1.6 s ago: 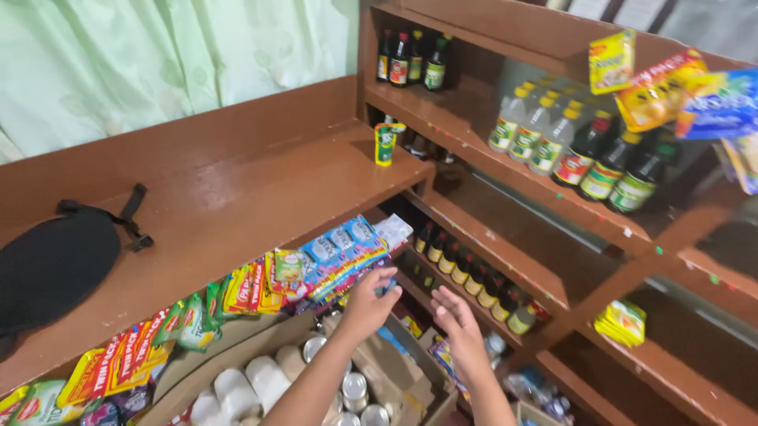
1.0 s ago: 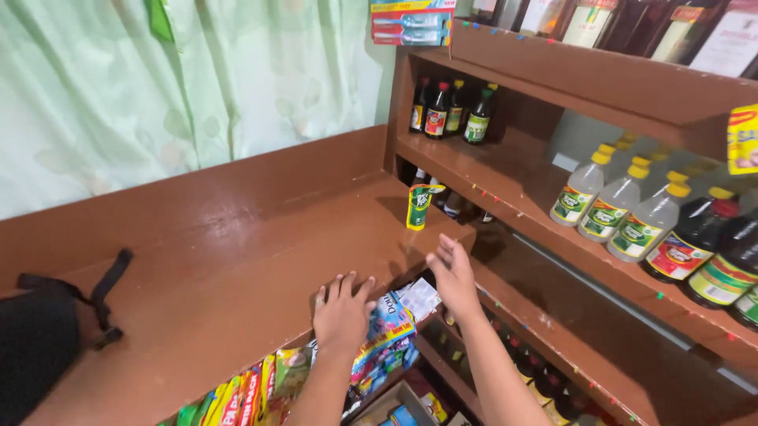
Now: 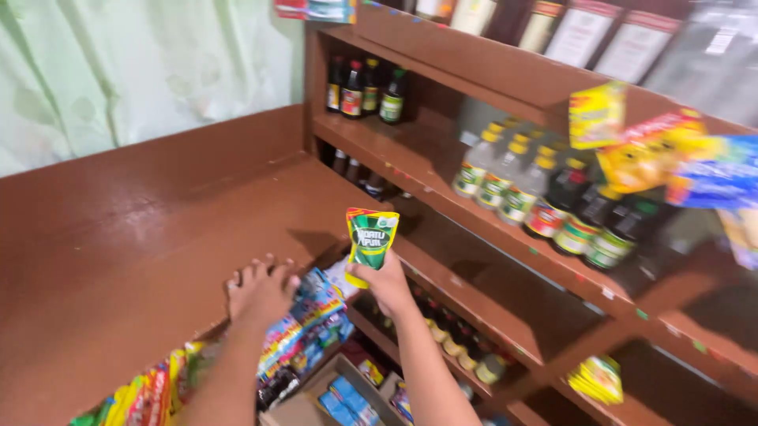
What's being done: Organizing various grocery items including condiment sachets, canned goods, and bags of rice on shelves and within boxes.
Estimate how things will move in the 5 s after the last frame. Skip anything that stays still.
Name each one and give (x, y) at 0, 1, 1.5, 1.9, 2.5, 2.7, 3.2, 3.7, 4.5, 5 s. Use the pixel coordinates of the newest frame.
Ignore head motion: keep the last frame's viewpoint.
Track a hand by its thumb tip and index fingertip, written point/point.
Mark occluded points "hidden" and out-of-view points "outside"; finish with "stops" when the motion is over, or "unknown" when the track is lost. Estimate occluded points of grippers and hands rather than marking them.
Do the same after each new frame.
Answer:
green Datu Puti pouch: (370, 244) outside outside outside outside outside outside outside outside hidden
left hand: (294, 280)/(287, 261) outside outside outside outside outside outside outside outside outside
right hand: (350, 268)/(359, 246) outside outside outside outside outside outside outside outside outside

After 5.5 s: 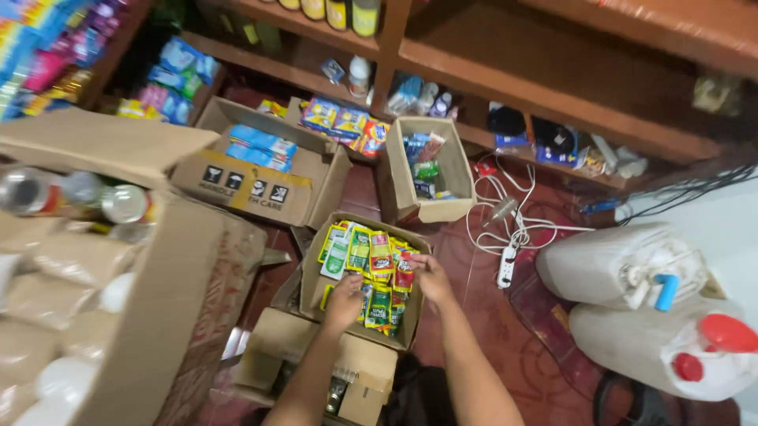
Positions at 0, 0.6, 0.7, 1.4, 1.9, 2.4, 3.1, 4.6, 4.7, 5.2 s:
green Datu Puti pouch: (379, 305) (382, 291) (383, 295) (382, 267) (380, 245) (380, 253) (383, 259) hidden hidden hidden
left hand: (360, 291)/(362, 276) (385, 300)/(381, 292) (387, 305)/(380, 296) (377, 270)/(371, 268) (366, 232)/(366, 224) (365, 242)/(366, 234) (362, 247)/(370, 235) unknown
right hand: (416, 268)/(414, 256) (399, 279)/(399, 275) (398, 284)/(397, 279) (391, 261)/(397, 252) (387, 252)/(378, 243) (388, 243)/(376, 239) (405, 247)/(379, 242) unknown

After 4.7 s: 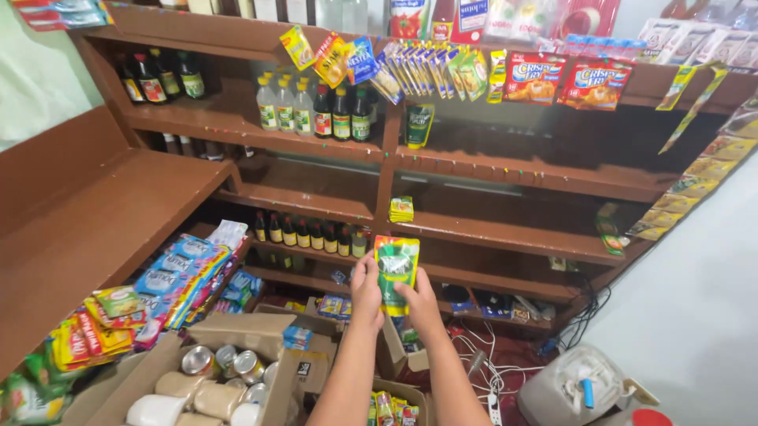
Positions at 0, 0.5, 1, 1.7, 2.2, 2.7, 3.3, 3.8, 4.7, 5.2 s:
green Datu Puti pouch: (396, 273) (430, 191) (422, 140) (415, 138) (416, 140) (417, 140) stops
left hand: (370, 261)/(379, 252) (424, 186)/(419, 174) (424, 155)/(416, 134) (418, 159)/(411, 140) (420, 168)/(411, 146) (422, 171)/(413, 147) (428, 168)/(416, 143) (433, 167)/(416, 144) (434, 163)/(418, 141) (432, 161)/(419, 141)
right hand: (401, 280)/(400, 268) (435, 199)/(438, 189) (430, 144)/(437, 135) (423, 150)/(429, 142) (423, 152)/(431, 146) (423, 156)/(433, 151) (424, 155)/(433, 153) (423, 156)/(435, 156) (421, 156)/(435, 157) (426, 156)/(426, 150)

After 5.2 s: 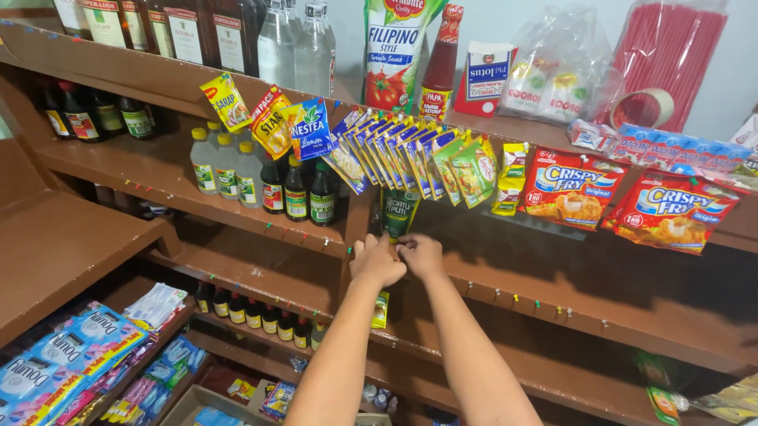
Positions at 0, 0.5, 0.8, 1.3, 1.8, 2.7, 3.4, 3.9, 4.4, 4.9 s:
left hand: (397, 265)/(385, 232) (388, 277)/(379, 240) (345, 386)/(342, 357) outside outside outside outside outside outside outside
right hand: (398, 247)/(401, 238) (396, 253)/(402, 245) (370, 382)/(367, 374) outside outside outside outside outside outside outside

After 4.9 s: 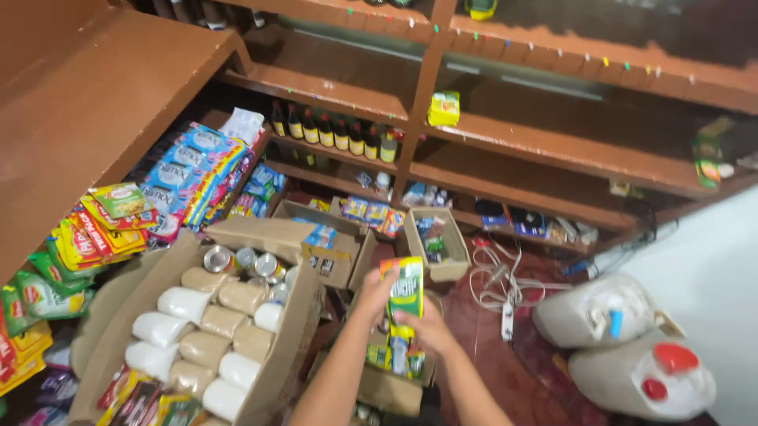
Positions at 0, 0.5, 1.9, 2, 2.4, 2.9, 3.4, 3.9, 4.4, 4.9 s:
green Datu Puti pouch: (404, 292) (411, 266) (471, 124) (479, 104) (480, 49) (486, 6) (486, 11) (488, 7) (495, 2) (495, 0)
left hand: (397, 269)/(404, 267) (403, 243)/(411, 240) (458, 108)/(476, 111) (468, 87)/(485, 90) (478, 32)/(476, 33) (482, 35)/(487, 4) (480, 48)/(487, 18) (490, 49)/(490, 17) (497, 50)/(492, 16) (504, 54)/(494, 16)
right hand: (395, 312)/(396, 290) (425, 274)/(413, 264) (490, 134)/(498, 105) (496, 119)/(503, 86) (502, 58)/(515, 27) (502, 10)/outside (499, 21)/(507, 16) stops

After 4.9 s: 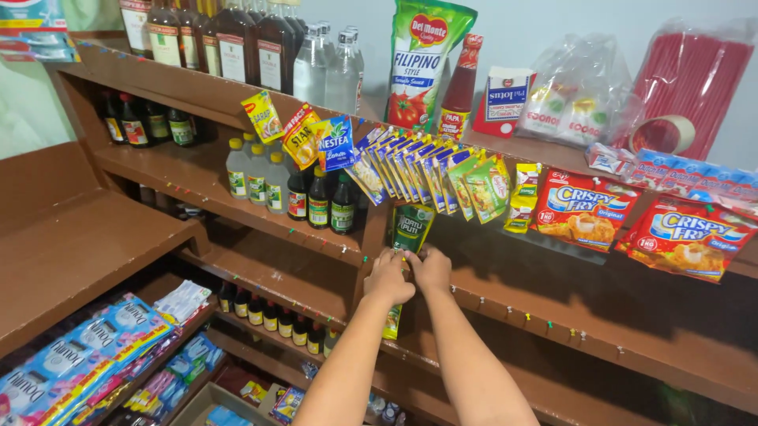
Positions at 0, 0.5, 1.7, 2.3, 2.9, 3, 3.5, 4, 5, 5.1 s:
left hand: (405, 288)/(400, 249) (409, 284)/(401, 247) outside outside outside outside outside outside outside outside
right hand: (405, 253)/(416, 249) (408, 250)/(422, 249) outside outside outside outside outside outside outside outside

